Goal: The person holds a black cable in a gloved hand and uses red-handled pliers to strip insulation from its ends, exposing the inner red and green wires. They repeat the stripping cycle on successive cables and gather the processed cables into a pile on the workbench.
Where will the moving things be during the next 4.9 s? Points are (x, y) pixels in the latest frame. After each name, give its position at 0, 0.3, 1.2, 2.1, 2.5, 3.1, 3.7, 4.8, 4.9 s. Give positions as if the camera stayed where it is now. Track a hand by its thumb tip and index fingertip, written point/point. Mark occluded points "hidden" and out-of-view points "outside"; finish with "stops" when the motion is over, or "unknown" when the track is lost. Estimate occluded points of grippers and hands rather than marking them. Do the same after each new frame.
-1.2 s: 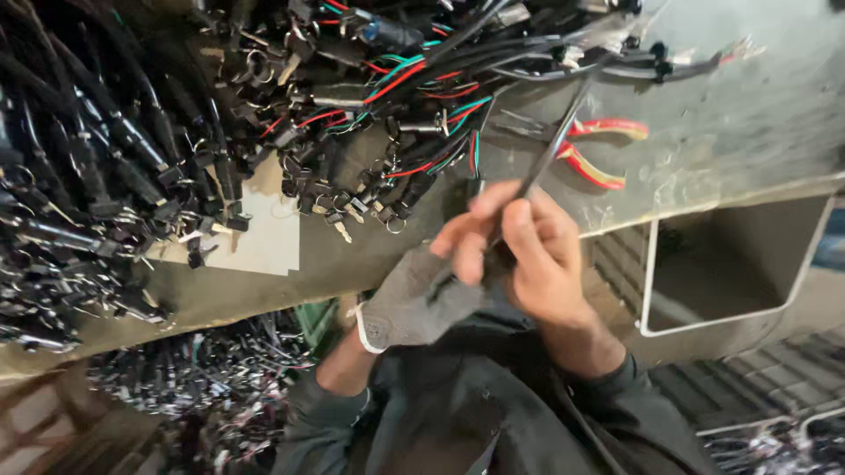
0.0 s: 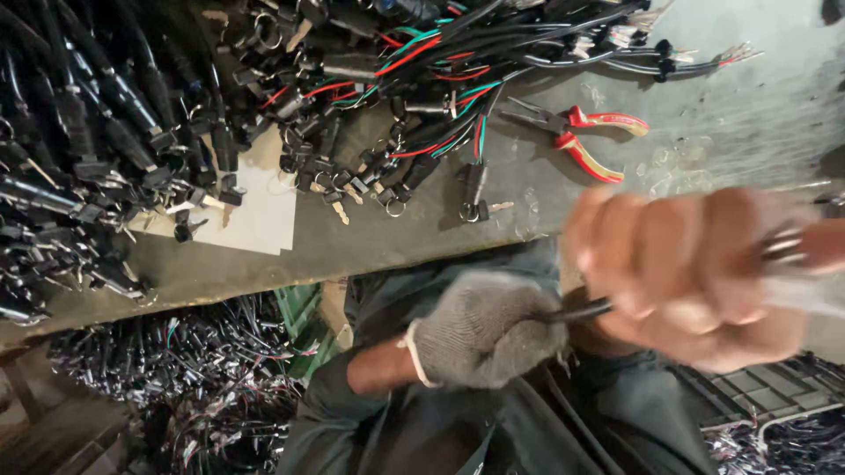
black cable with ignition lock: (601, 307) (430, 242) (293, 297) (301, 226) (320, 171) (344, 289) (389, 121) (514, 159) (509, 150)
red-handled pliers: (576, 133) (576, 133) (576, 133) (576, 133) (576, 133) (576, 133) (576, 133) (497, 233) (491, 232)
left hand: (544, 338)/(545, 333) (443, 242)/(455, 224) (437, 272)/(407, 262) (452, 257)/(431, 232) (444, 239)/(437, 203) (453, 314)/(466, 278) (414, 215)/(426, 180) (472, 278)/(449, 199) (469, 270)/(440, 200)
right hand: (708, 315)/(700, 313) (658, 182)/(635, 133) (449, 259)/(443, 219) (459, 259)/(451, 211) (460, 242)/(446, 226) (469, 308)/(458, 301) (497, 201)/(553, 134) (473, 230)/(490, 203) (484, 232)/(492, 203)

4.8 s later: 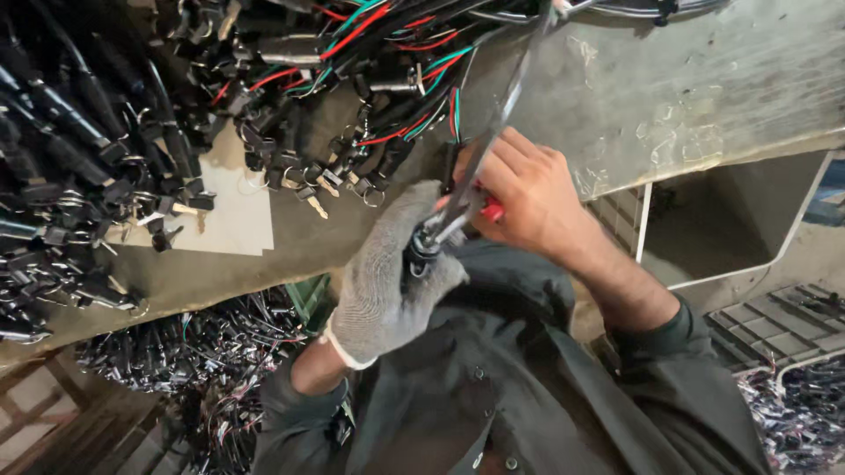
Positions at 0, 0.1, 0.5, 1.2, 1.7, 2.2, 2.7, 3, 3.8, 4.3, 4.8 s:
black cable with ignition lock: (491, 135) (487, 123) (504, 136) (536, 235) (533, 139) hidden hidden hidden hidden hidden hidden
red-handled pliers: (486, 211) (481, 210) (493, 221) (494, 230) (497, 221) (600, 104) stops
ignition lock with key and colored wires: (453, 156) (453, 156) (453, 156) (453, 156) (453, 156) (453, 156) (473, 169) (411, 161) (435, 103) stops
bunch of locks with red and green wires: (357, 66) (357, 66) (357, 66) (357, 66) (357, 66) (357, 66) (357, 66) (357, 66) outside outside outside
pile of black sleeved locks with keys: (86, 145) (86, 145) (86, 145) (86, 145) (86, 145) (86, 145) (86, 145) (86, 145) (86, 145) (5, 170) outside
left hand: (457, 267)/(422, 187) (455, 257)/(413, 188) (432, 228)/(423, 197) (478, 303)/(484, 214) (471, 249)/(454, 165) unknown
right hand: (460, 209)/(474, 180) (473, 210)/(477, 180) (481, 212)/(500, 199) (439, 216)/(479, 202) (479, 223)/(494, 199) (471, 125)/(524, 98) (460, 97)/(456, 114) (432, 137)/(447, 105) outside outside outside

